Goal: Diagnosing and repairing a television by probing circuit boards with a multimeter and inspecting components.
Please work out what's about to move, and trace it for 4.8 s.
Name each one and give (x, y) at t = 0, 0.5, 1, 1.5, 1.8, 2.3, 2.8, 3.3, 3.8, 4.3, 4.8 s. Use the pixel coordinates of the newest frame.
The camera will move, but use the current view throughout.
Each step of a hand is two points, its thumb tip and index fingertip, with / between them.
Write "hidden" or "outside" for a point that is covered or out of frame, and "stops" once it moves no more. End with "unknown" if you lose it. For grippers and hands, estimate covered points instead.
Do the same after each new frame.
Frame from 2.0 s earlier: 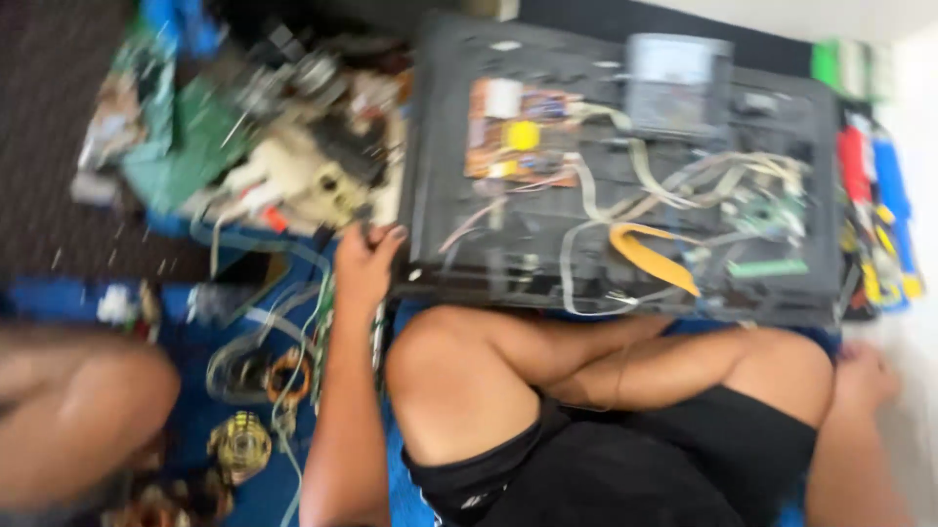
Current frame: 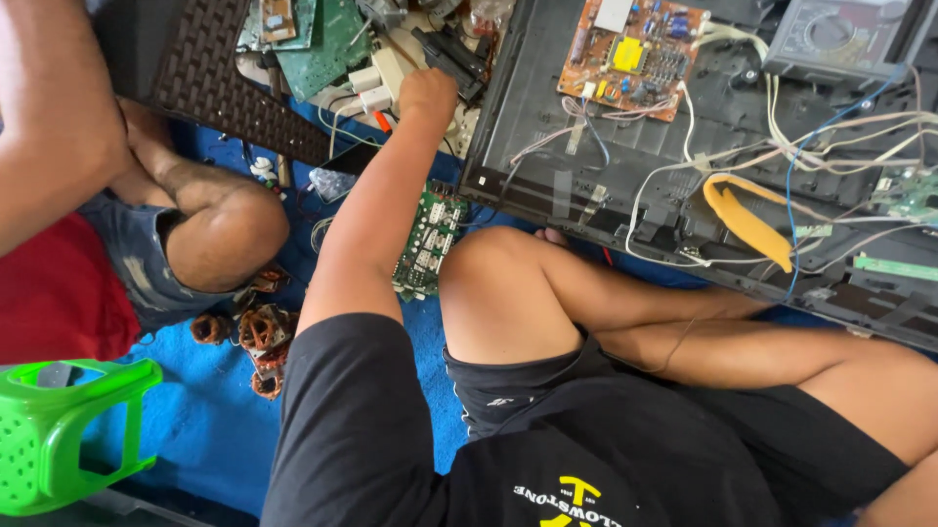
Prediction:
red multimeter probe: hidden hidden hidden hidden (617, 260) (617, 260) (617, 260) (669, 305) (740, 368) (842, 457) (783, 514)
black multimeter probe: hidden hidden hidden hidden hidden hidden hidden hidden hidden (822, 507) outside
black power plug: hidden hidden hidden (446, 117) (454, 139) (454, 139) (454, 139) (454, 139) (454, 139) hidden hidden
left hand: (426, 110)/(432, 112) (431, 106)/(436, 107) (437, 103)/(443, 105) (436, 108)/(418, 97) (404, 92)/(401, 93) (632, 341)/(628, 334) (687, 303)/(690, 277) (702, 322)/(702, 301) (780, 411)/(783, 436) (759, 362)/(780, 380) outside/(827, 484)

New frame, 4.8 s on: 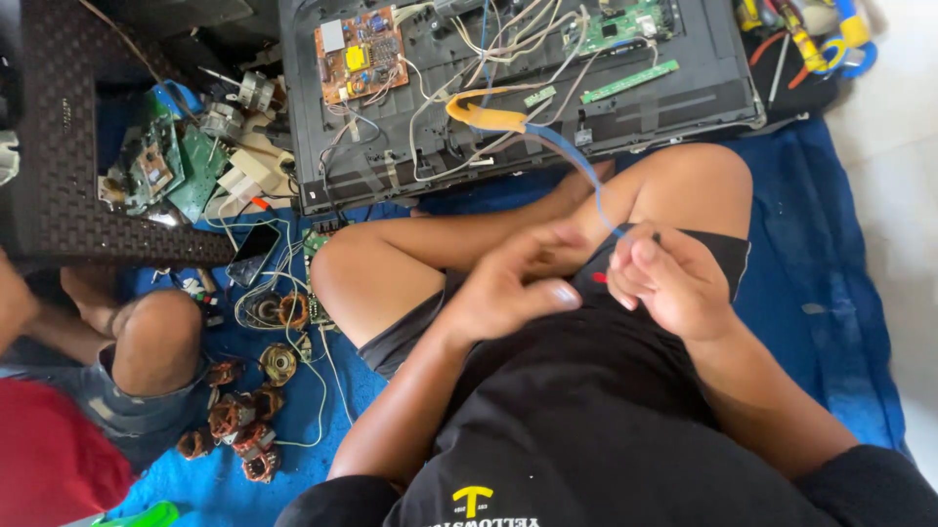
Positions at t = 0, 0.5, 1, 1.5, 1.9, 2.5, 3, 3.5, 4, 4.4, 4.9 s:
red multimeter probe: (601, 278) (501, 283) (362, 256) (446, 64) (515, 87) (467, 91) (448, 95) (442, 84) (438, 93) (424, 94) (402, 113)
black multimeter probe: (652, 239) (685, 261) (835, 157) (710, 0) outside (699, 4) (645, 51) (597, 64) (576, 69) (579, 79) (625, 115)
small brown circuit board with grey cable: (539, 97) (539, 97) (539, 97) (539, 97) (539, 97) (507, 78) (480, 63) (440, 50) (465, 48) (441, 50) (406, 66)
left hand: (572, 292)/(571, 222) (506, 309)/(519, 301) (360, 281)/(369, 259) (452, 64)/(457, 58) (521, 91)/(512, 67) (489, 83)/(482, 66) (468, 84)/(449, 78) (445, 71)/(429, 80) (453, 75)/(429, 76) (437, 77)/(417, 82) (419, 91)/(409, 109)
right hand: (636, 253)/(613, 266) (672, 257)/(639, 229) (805, 127)/(805, 109) outside outside outside (607, 29)/(616, 24) (571, 51)/(562, 48) (550, 57)/(541, 53) (554, 62)/(545, 57) (598, 71)/(583, 62)

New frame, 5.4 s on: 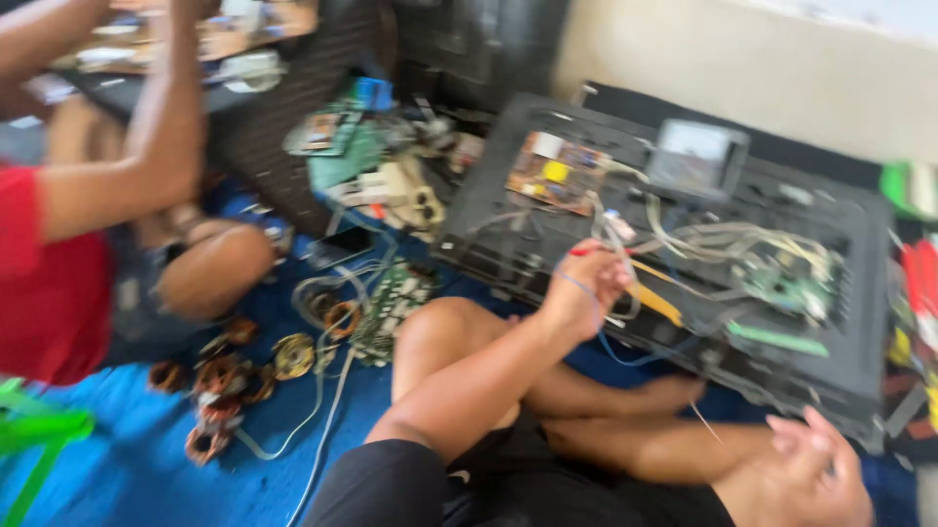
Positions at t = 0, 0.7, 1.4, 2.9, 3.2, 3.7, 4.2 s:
red multimeter probe: (589, 252) (611, 261) (619, 266) (621, 266) (624, 266) (612, 265) (611, 261)
black multimeter probe: (830, 468) (788, 404) (760, 363) (844, 387) (847, 384) (837, 379) (840, 388)
small brown circuit board with grey cable: (617, 228) (626, 253) (619, 258) (616, 256) (618, 256) (627, 260) (635, 261)
left hand: (619, 257)/(599, 248) (631, 266)/(616, 261) (634, 273)/(617, 265) stops
right hand: (829, 427)/(812, 408) (779, 378)/(761, 367) (790, 383)/(756, 365) (824, 364)/(827, 369) (827, 363)/(826, 361) (817, 361)/(816, 353) (816, 362)/(820, 361)

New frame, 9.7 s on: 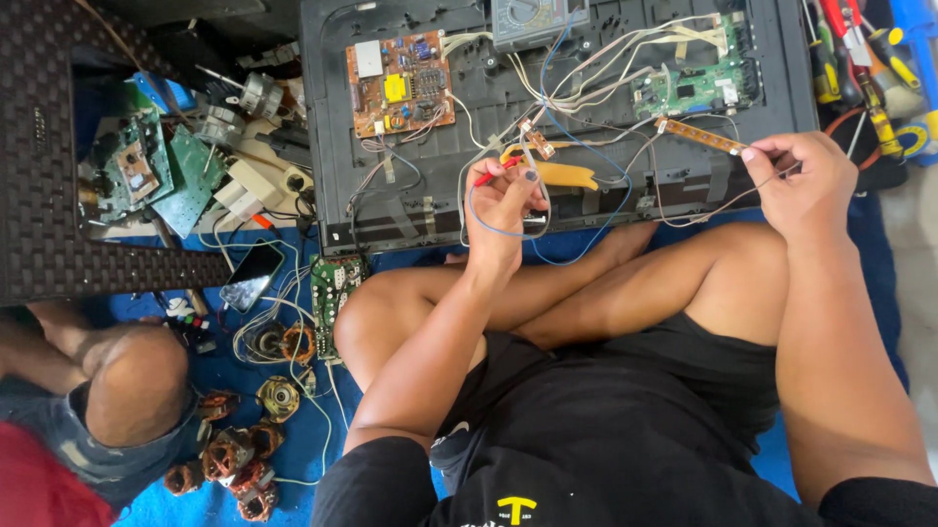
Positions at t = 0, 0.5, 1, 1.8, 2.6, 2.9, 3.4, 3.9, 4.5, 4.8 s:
red multimeter probe: (494, 173) (496, 173) (494, 173) (488, 174) (489, 158) (489, 150) (492, 141) (491, 144) (481, 154) (477, 161)
black multimeter probe: (788, 168) (790, 168) (788, 169) hidden (784, 162) (791, 157) (789, 157) (795, 163) (814, 207) (608, 293)
long narrow green and brown circuit board: (703, 136) (704, 136) (700, 137) (710, 132) (701, 130) (708, 122) (702, 125) (702, 131) (726, 150) (726, 150)
small brown circuit board with grey cable: (538, 141) (538, 142) (538, 143) (533, 140) (528, 127) (525, 122) (533, 121) (537, 121) (525, 128) (523, 132)
left hand: (528, 174)/(499, 174) (528, 173)/(499, 173) (528, 174)/(498, 174) (526, 177)/(495, 175) (524, 163)/(492, 161) (523, 155)/(491, 152) (527, 150)/(494, 149) (528, 153)/(495, 152) (519, 160)/(484, 159) (518, 165)/(482, 166)
right hand: (751, 150)/(757, 148) (752, 150)/(758, 148) (751, 151)/(758, 147) (764, 144)/(765, 143) (755, 138)/(758, 138) (754, 136)/(764, 132) (752, 135)/(756, 135) (756, 140)/(761, 140) (761, 173)/(764, 174) (607, 250)/(593, 241)

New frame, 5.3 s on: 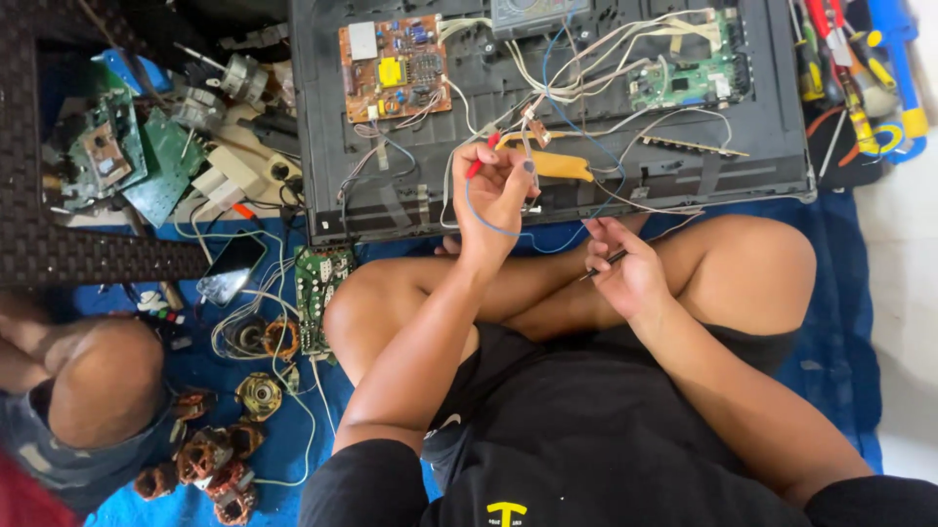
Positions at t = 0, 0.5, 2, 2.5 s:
red multimeter probe: (482, 157) (489, 151) (554, 185) (532, 189)
black multimeter probe: (607, 262) (605, 262) (640, 250) (615, 255)
opened black flat-screen television: (545, 95) (555, 109) (590, 145) (571, 99)
left hand: (527, 162)/(492, 158) (533, 155)/(501, 153) (604, 182)/(576, 164) (582, 191)/(553, 189)
right hand: (611, 223)/(603, 217) (613, 222)/(603, 218) (661, 195)/(646, 204) (628, 208)/(612, 206)

